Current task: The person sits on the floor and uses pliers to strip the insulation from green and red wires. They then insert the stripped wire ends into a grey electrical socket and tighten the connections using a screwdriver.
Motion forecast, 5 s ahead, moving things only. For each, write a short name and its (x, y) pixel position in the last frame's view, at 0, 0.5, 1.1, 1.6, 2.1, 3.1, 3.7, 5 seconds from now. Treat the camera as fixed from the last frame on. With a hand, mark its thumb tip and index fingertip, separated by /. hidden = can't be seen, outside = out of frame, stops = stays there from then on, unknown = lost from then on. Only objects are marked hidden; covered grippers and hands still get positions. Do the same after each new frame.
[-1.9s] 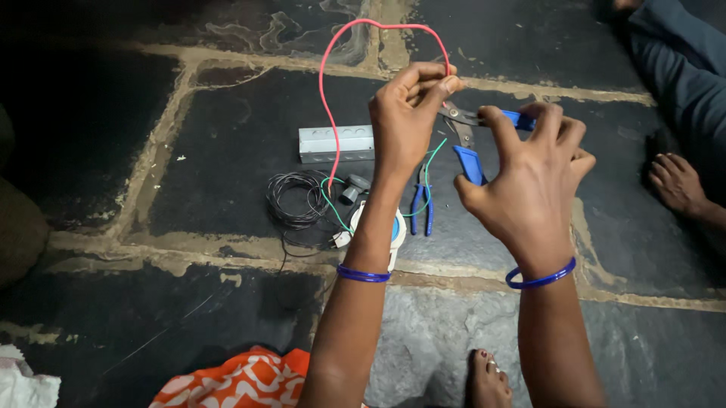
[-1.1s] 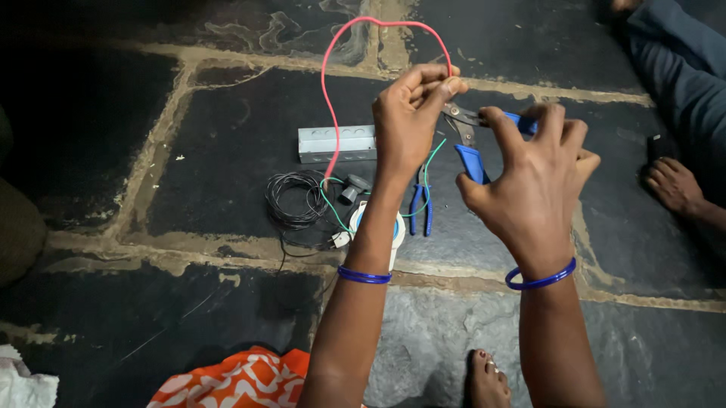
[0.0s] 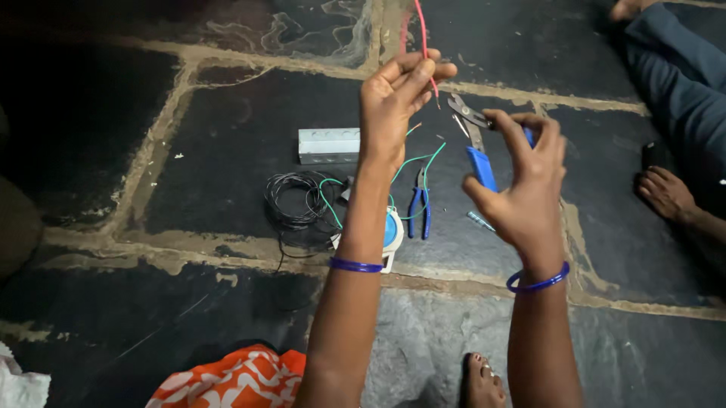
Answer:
red wire: (423, 25) (344, 5) (366, 5) (443, 25) (402, 17) (450, 17) (431, 17) outside
blue-handled wire stripper: (482, 138) (476, 134) (475, 134) (484, 142) (464, 159) (478, 133) (479, 143) (486, 142)
left hand: (428, 64)/(436, 56) (444, 72)/(446, 63) (447, 75)/(451, 69) (442, 76)/(455, 70) (411, 60)/(422, 51) (453, 70)/(460, 64) (435, 69)/(450, 63) (456, 66)/(458, 59)
right hand: (471, 183)/(488, 117) (464, 181)/(488, 113) (467, 176)/(488, 113) (488, 183)/(482, 129) (484, 201)/(440, 154) (469, 176)/(490, 112) (473, 184)/(480, 125) (475, 193)/(496, 121)

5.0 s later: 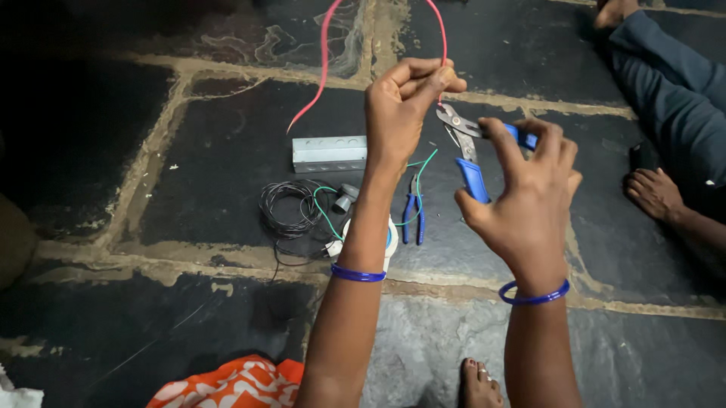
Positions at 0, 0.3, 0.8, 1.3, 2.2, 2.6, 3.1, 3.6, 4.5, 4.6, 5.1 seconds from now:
red wire: (335, 6) (331, 7) (334, 8) (337, 8) (416, 9) (432, 22) (400, 33) outside (438, 7) (439, 8) (447, 9)
blue-handled wire stripper: (475, 146) (472, 144) (473, 143) (474, 144) (469, 153) (466, 165) (454, 166) (457, 169) (473, 150) stops
left hand: (445, 72)/(447, 65) (450, 75)/(450, 68) (451, 75)/(451, 71) (452, 77)/(451, 72) (439, 75)/(449, 70) (437, 76)/(453, 73) (439, 77)/(443, 80) (420, 51)/(426, 54) (452, 62)/(458, 60) (452, 61)/(458, 60) (456, 65)/(461, 62)
right hand: (466, 196)/(484, 126) (466, 191)/(483, 123) (470, 188)/(487, 122) (472, 190)/(487, 122) (468, 198)/(482, 139) (491, 193)/(441, 164) (445, 204)/(463, 154) (446, 205)/(472, 149) (457, 190)/(484, 134) (458, 190)/(484, 134) (465, 189)/(485, 137)

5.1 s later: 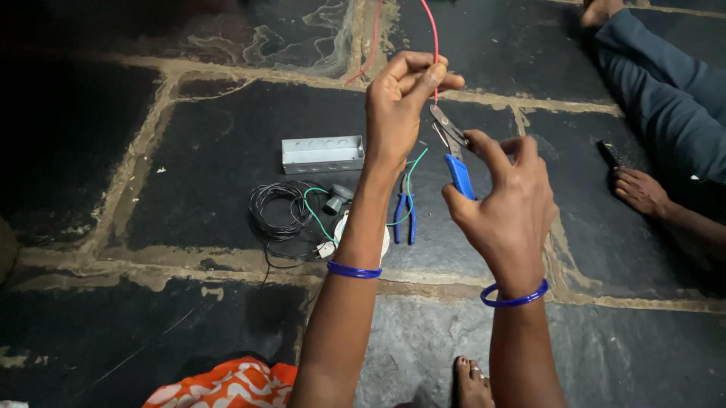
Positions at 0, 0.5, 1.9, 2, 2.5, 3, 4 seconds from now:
red wire: (428, 10) (395, 20) (406, 5) (395, 2) (422, 5) (381, 14) outside
blue-handled wire stripper: (458, 151) (450, 161) (456, 148) (455, 147) (457, 144) (453, 153) (443, 177)
left hand: (439, 66)/(443, 63) (432, 70)/(434, 73) (428, 61)/(431, 55) (431, 63)/(432, 57) (440, 69)/(443, 62) (429, 63)/(432, 66) (426, 56)/(428, 59)
right hand: (452, 189)/(469, 137) (438, 198)/(461, 146) (439, 190)/(469, 130) (438, 188)/(467, 127) (445, 183)/(469, 126) (446, 193)/(462, 139) (437, 215)/(450, 152)

